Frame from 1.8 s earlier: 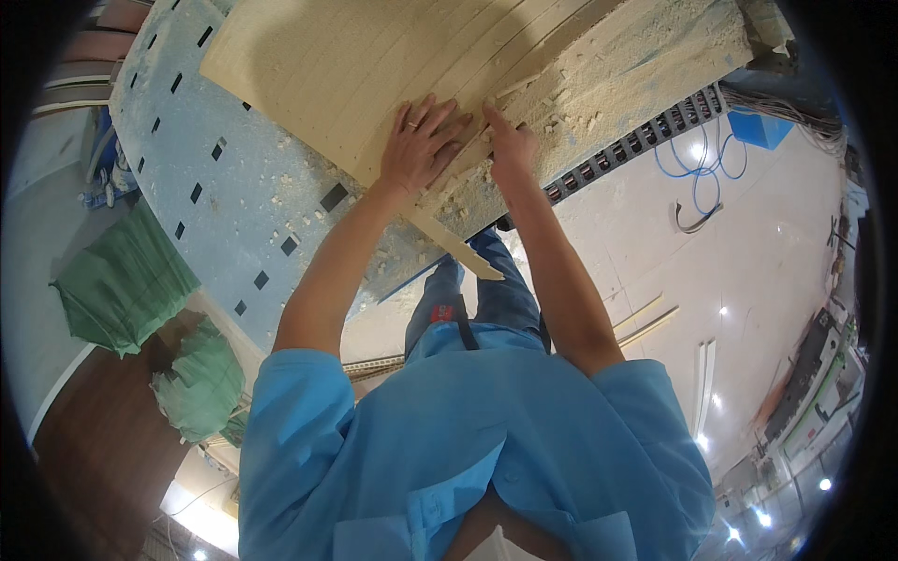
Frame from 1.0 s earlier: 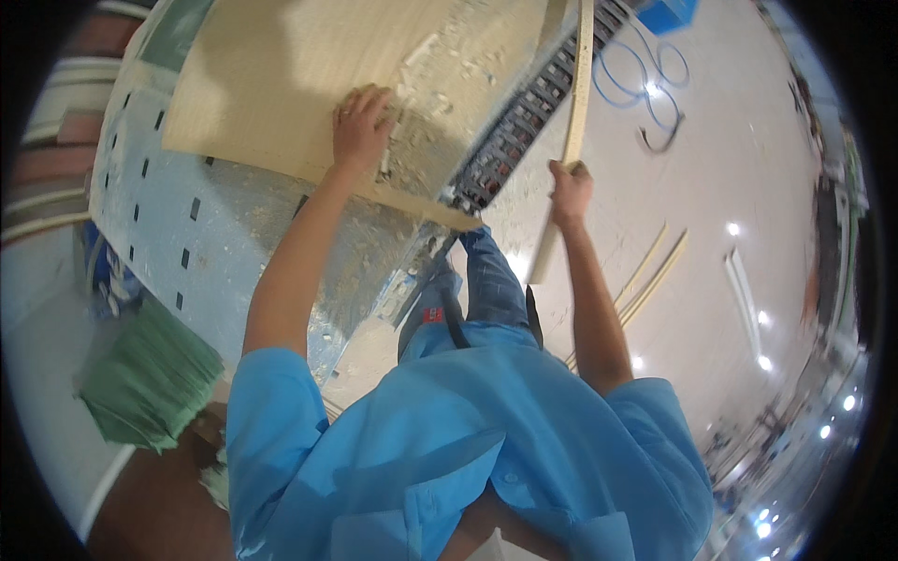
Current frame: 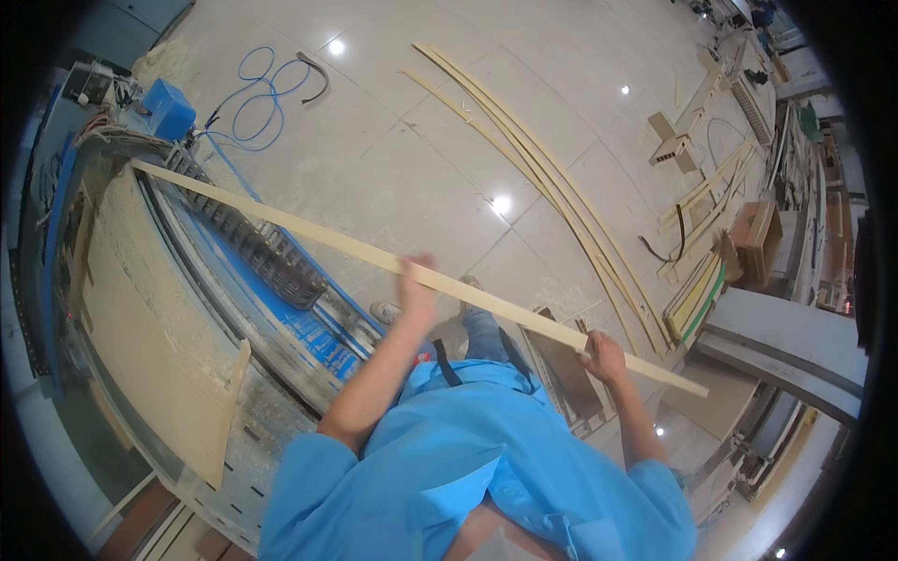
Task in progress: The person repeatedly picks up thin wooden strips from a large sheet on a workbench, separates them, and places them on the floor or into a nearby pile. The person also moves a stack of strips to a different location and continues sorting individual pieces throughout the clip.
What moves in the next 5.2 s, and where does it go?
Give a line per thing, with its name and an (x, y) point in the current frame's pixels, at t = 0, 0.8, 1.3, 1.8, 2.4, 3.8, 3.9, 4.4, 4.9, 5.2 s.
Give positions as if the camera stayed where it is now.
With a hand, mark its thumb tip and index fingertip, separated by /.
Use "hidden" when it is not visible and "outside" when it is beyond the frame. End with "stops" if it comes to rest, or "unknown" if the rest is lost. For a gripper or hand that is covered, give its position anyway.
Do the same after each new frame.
large pre-cut wooden sheet: (147, 330) (147, 330) (147, 330) (175, 391) (186, 385) (147, 334) stops
long thin wooden strip: (379, 258) (559, 234) (440, 159) hidden hidden hidden hidden hidden hidden hidden
long thin wooden strip: hidden hidden hidden hidden (165, 303) (188, 278) (201, 248) (295, 241) (445, 238) (535, 220)
left hand: (408, 259)/(420, 259) (586, 273)/(581, 281) (303, 327)/(313, 320) (244, 384)/(248, 380) (248, 375)/(254, 376) (222, 360)/(209, 357) (222, 354)/(216, 350) (258, 229)/(271, 221) (556, 271)/(560, 272) (577, 234)/(590, 244)
right hand: (588, 358)/(597, 342) (651, 341)/(667, 323) (432, 261)/(438, 253) (229, 324)/(234, 316) (211, 346)/(219, 342) (227, 324)/(237, 319) (266, 289)/(275, 284) (570, 353)/(578, 335) (644, 335)/(650, 327) (671, 375)/(680, 368)

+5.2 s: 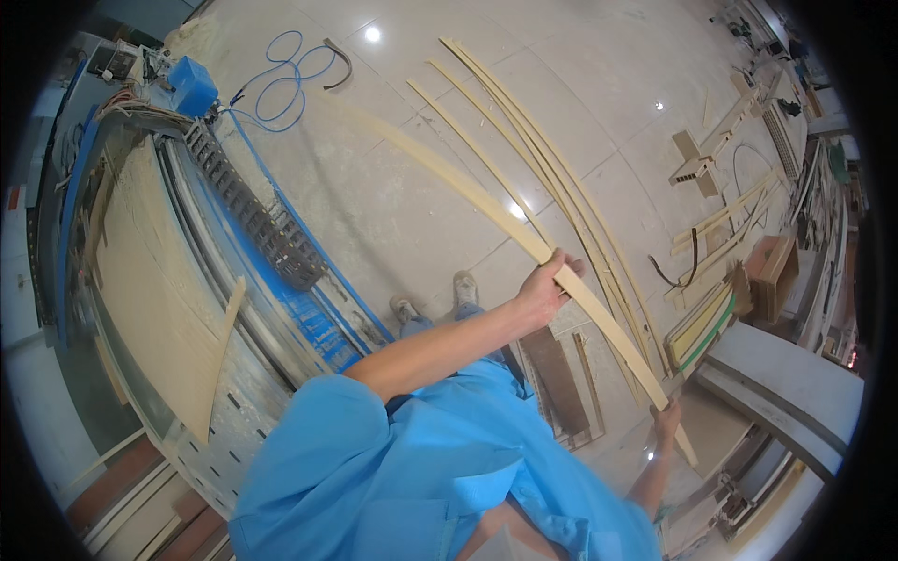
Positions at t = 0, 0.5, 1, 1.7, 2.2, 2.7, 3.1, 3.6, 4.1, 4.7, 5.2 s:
large pre-cut wooden sheet: (152, 295) (152, 295) (152, 295) (173, 350) (158, 356) stops
long thin wooden strip: (512, 227) (495, 177) hidden hidden hidden hidden hidden hidden hidden hidden hidden
long thin wooden strip: hidden hidden hidden (185, 241) (201, 260) (196, 241) (254, 185) (424, 279) (551, 296) (544, 211) hidden
left hand: (559, 246)/(574, 258) (499, 254)/(500, 260) (245, 334)/(248, 329) (241, 320)/(247, 318) (214, 313)/(199, 306) (207, 314)/(195, 308) (229, 243)/(238, 240) (332, 224)/(348, 225) (591, 290)/(594, 297) (424, 287)/(423, 289) (259, 342)/(268, 338)
right hand: (654, 406)/(665, 400) (608, 316)/(622, 302) (289, 258)/(294, 244) (198, 297)/(210, 290) (201, 297)/(213, 291) (193, 290)/(208, 283) (332, 259)/(351, 249) (598, 391)/(609, 378) (662, 394)/(670, 383) (508, 318)/(516, 310) (271, 235)/(274, 223)

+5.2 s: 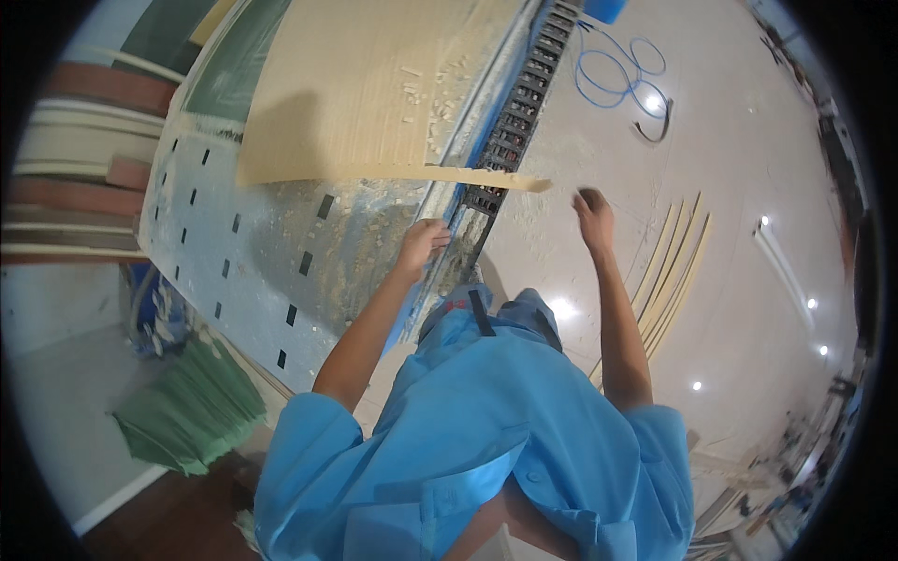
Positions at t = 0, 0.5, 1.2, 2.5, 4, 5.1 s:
large pre-cut wooden sheet: (337, 77) (337, 88) (379, 50) stops
long thin wooden strip: hidden (436, 53) (475, 64) (515, 47) (616, 406) hidden
left hand: (441, 224)/(446, 228) (387, 154)/(386, 154) (458, 119)/(457, 103) (461, 126)/(458, 106) (586, 465)/(583, 450) (433, 143)/(428, 130)
right hand: (572, 201)/(576, 194) (416, 127)/(418, 134) (464, 129)/(465, 132) (522, 162)/(529, 172) (547, 539)/(558, 549) (477, 138)/(476, 144)

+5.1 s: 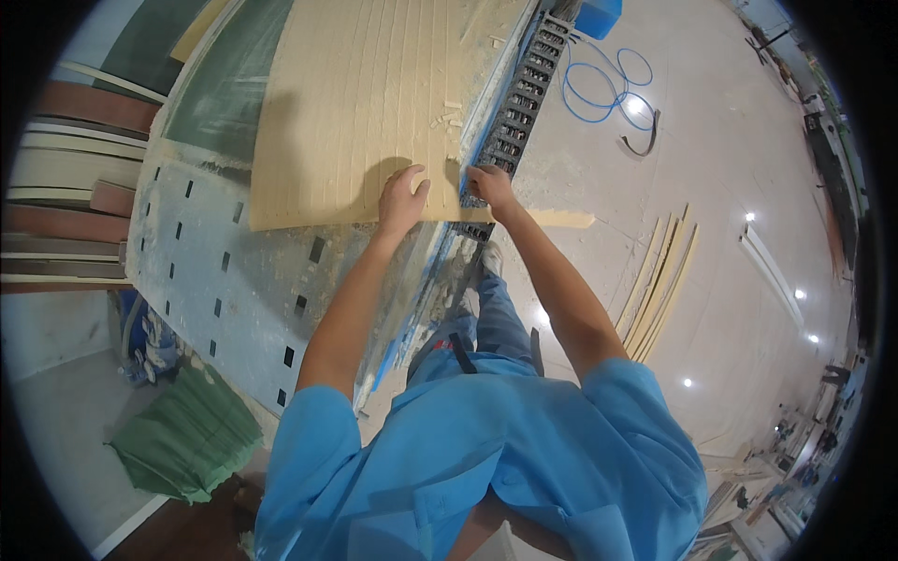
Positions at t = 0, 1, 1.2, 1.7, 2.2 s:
long thin wooden strip: (453, 91) (451, 78) (450, 71) (554, 121) (603, 331)
left hand: (425, 181)/(420, 167) (438, 169)/(435, 141) (438, 165)/(437, 139) (463, 163)/(459, 144) (579, 245)/(576, 244)
right hand: (469, 172)/(469, 177) (442, 158)/(452, 173) (439, 160)/(451, 171) (557, 280)/(567, 290) (543, 512)/(557, 510)

